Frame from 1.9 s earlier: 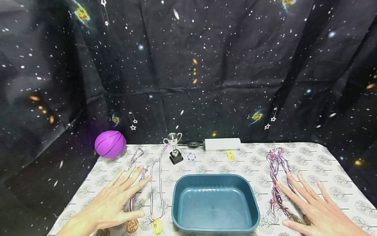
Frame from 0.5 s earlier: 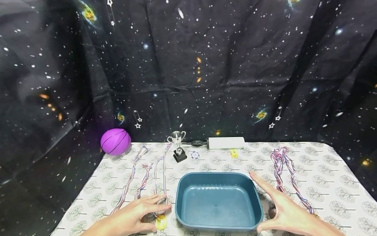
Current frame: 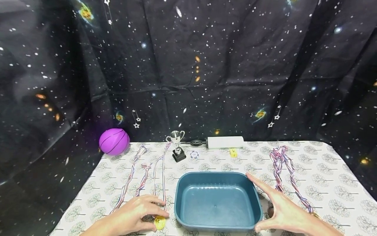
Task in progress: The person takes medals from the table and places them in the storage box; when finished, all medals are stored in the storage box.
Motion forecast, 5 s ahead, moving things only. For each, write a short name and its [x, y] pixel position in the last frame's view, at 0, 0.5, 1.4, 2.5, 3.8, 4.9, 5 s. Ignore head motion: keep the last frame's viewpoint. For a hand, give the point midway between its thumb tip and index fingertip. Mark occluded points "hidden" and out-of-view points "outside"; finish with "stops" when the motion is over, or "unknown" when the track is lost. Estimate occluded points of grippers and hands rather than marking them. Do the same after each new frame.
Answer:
gold medal with striped ribbon: [160, 223] [154, 214] [139, 138] [129, 85] [193, 165] [234, 186] [235, 185]
left hand: [162, 219] [156, 213] [138, 134] [123, 81] [188, 158] [228, 182] [229, 181]

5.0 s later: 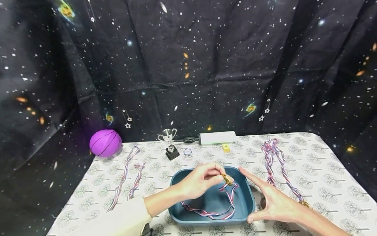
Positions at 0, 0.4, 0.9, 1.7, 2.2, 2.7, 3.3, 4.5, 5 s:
gold medal with striped ribbon: [227, 180] [228, 178] [230, 187] [232, 191] [233, 189] [231, 187] stops
left hand: [221, 176] [224, 175] [225, 181] [224, 184] [226, 189] [224, 185] [182, 168] [131, 214] [129, 216]

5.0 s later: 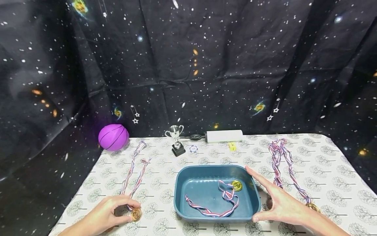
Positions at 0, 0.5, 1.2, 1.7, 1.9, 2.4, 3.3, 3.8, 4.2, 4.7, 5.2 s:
bronze medal with striped ribbon: [136, 214] [136, 210] [137, 165] [140, 145] [147, 138] [168, 137] [209, 191] [231, 199] [232, 188] [230, 183] [230, 184]
left hand: [136, 210] [134, 205] [133, 163] [138, 145] [144, 139] [163, 138] [204, 186] [225, 193] [226, 185] [224, 180] [223, 181]

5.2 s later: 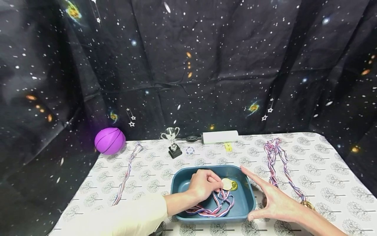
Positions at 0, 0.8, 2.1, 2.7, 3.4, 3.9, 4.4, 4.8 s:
bronze medal with striped ribbon: [104, 229] [104, 229] [104, 229] [104, 229] [104, 229] [110, 227] [110, 229] [114, 228]
left hand: [219, 182] [213, 179] [160, 175] [129, 195] [114, 218] [114, 220] stops

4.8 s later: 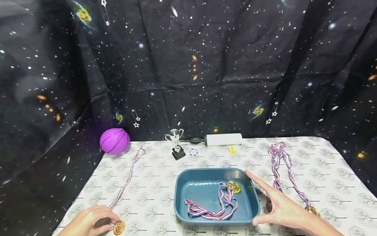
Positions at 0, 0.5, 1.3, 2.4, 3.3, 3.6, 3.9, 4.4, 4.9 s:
bronze medal with striped ribbon: [119, 227] [122, 218] [124, 171] [146, 101] [175, 106] [191, 150] [208, 179] [225, 186] [227, 182]
left hand: [118, 222] [119, 216] [124, 173] [150, 109] [172, 112] [186, 148] [201, 174] [216, 183] [219, 181]

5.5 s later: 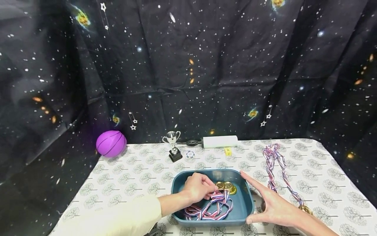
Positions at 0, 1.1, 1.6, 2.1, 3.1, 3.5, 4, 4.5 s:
silver medal with striped ribbon: [264, 206] [264, 206] [264, 206] [264, 206] [268, 207] [268, 201] [267, 164] [255, 131]
left hand: [214, 187] [195, 179] [173, 186] [173, 192] [177, 193] stops
right hand: [240, 193] [253, 190] [271, 194] [266, 202] [261, 204] [261, 199] [258, 165] [247, 130]

